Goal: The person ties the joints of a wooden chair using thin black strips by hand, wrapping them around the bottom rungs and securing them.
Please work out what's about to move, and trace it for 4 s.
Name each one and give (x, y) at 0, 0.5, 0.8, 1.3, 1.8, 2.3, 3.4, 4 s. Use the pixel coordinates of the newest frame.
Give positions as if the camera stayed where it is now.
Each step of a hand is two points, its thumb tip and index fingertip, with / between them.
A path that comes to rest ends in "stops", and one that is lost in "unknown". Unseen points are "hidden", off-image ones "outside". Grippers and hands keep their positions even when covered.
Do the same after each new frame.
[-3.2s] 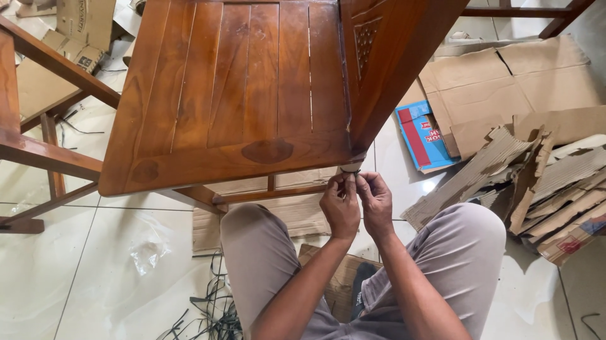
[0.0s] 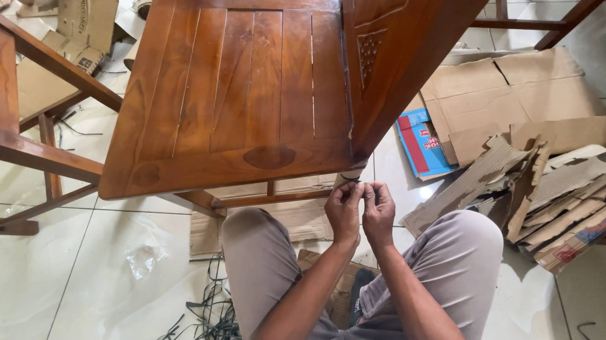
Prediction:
short thin black strip: (353, 179) (353, 181) (353, 181) (351, 179) (349, 178) (337, 178) stops
left hand: (362, 183)/(358, 185) (362, 184)/(360, 186) (361, 184)/(359, 185) (358, 188)/(351, 186) (346, 192)/(340, 178) (342, 193)/(339, 173) (279, 211)/(279, 206) (251, 256)/(250, 253)
right hand: (366, 187)/(362, 191) (365, 187)/(360, 191) (364, 189)/(360, 192) (354, 190)/(360, 176) (345, 187)/(349, 176) (340, 194)/(349, 179) (291, 234)/(290, 227) (251, 261)/(249, 255)

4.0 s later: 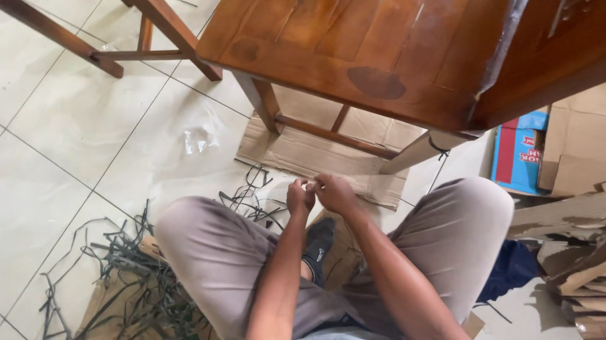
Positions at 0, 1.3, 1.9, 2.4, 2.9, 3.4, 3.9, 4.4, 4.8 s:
long thin black strip: hidden (282, 187) (293, 184) (304, 157) (300, 161) (299, 161) (301, 154) (329, 149) (411, 183)
left hand: (308, 185)/(306, 182) (265, 193)/(267, 191) (279, 191)/(281, 188) (287, 208)/(283, 182) (280, 207)/(269, 201) (272, 190)/(262, 168) (262, 208)/(263, 211) (320, 178)/(314, 179) (396, 166)/(396, 153)
right hand: (316, 187)/(315, 181) (301, 191)/(300, 184) (306, 180)/(308, 184) (321, 162)/(318, 165) (320, 165)/(318, 168) (325, 164)/(324, 168) (326, 161)/(328, 164) (357, 163)/(357, 167) (421, 194)/(419, 200)

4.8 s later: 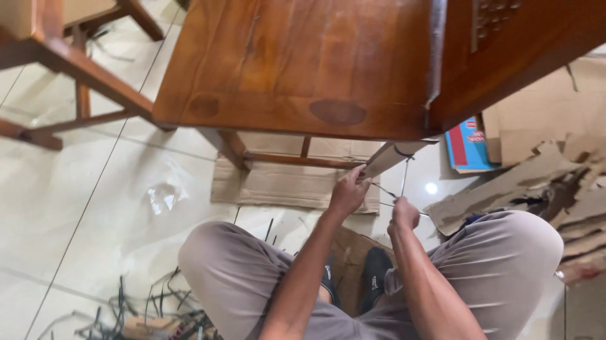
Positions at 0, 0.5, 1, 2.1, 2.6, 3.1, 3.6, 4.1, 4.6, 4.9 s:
long thin black strip: (386, 192) (396, 170) (391, 163) (387, 187) (391, 195) (392, 195) (390, 191) (384, 183) stops
left hand: (369, 182)/(366, 168) (385, 171)/(385, 160) (380, 164)/(382, 159) (392, 188)/(389, 190) (396, 193)/(392, 193) (393, 193)/(390, 192) (384, 196)/(386, 192) (373, 194)/(377, 194) (381, 180)/(380, 180) (370, 173)/(381, 183)
right hand: (398, 198)/(398, 203) (413, 166)/(406, 165) (404, 169)/(395, 172) (393, 198)/(388, 201) (387, 207)/(389, 204) (398, 206)/(395, 200) (395, 205)/(389, 190) (396, 190)/(387, 185) (387, 187)/(386, 185) (387, 186)/(387, 187)

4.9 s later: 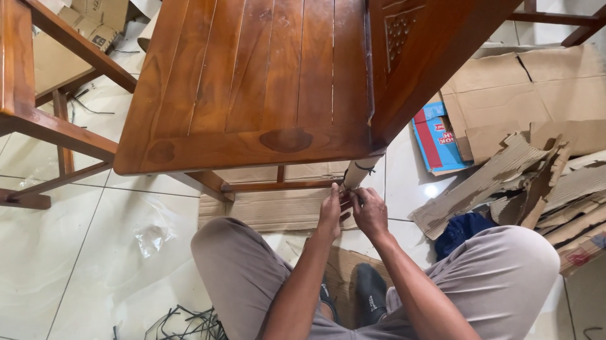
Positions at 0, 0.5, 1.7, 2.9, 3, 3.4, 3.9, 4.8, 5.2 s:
left hand: (333, 185)/(347, 192) (334, 184)/(348, 191) (335, 189)/(333, 191) (339, 199)/(346, 196) (337, 194)/(343, 191) (339, 193)/(346, 192) (346, 204)/(348, 206) (351, 192)/(349, 193) (351, 191)/(350, 192)

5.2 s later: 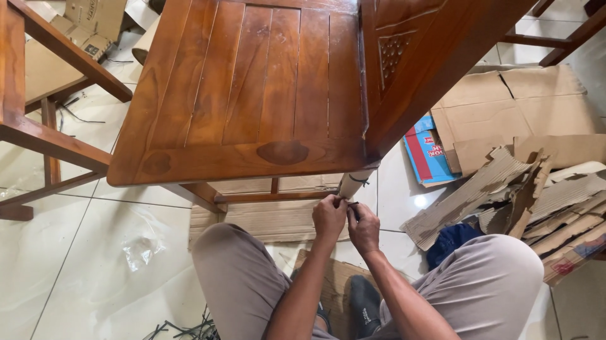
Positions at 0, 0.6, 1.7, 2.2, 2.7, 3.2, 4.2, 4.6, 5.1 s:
left hand: (344, 201)/(343, 202) (344, 202)/(343, 202) (345, 202)/(347, 206) (344, 207)/(345, 205) (329, 204)/(341, 205) (343, 206)/(342, 202) (334, 200)/(335, 199) stops
right hand: (348, 207)/(346, 208) (348, 210)/(345, 211) (351, 203)/(353, 203) (351, 205)/(349, 203) (346, 204)/(344, 204) (347, 202)/(343, 205) (347, 218)/(347, 222) (347, 220)/(344, 221) (347, 223)/(343, 221)

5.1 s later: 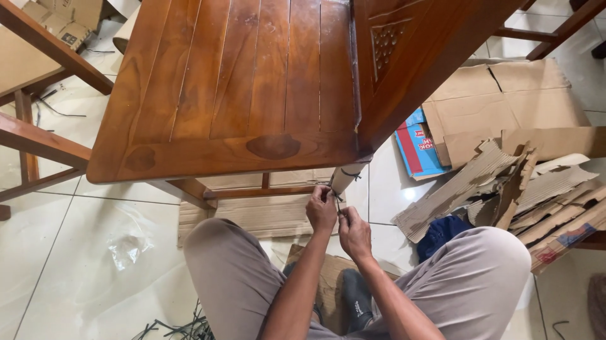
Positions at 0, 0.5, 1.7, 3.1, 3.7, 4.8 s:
varnished wooden chair: (285, 86) (285, 86) (285, 86) (274, 71) (274, 83) (274, 83)
left hand: (332, 193)/(332, 192) (332, 193)/(332, 192) (308, 191)/(302, 181) (280, 199)/(269, 182) (307, 212)/(307, 209) (347, 237)/(349, 235)
right hand: (341, 217)/(338, 215) (340, 220)/(336, 219) (342, 172)/(351, 167) (356, 144)/(360, 141) (347, 187)/(349, 181) (380, 221)/(386, 214)

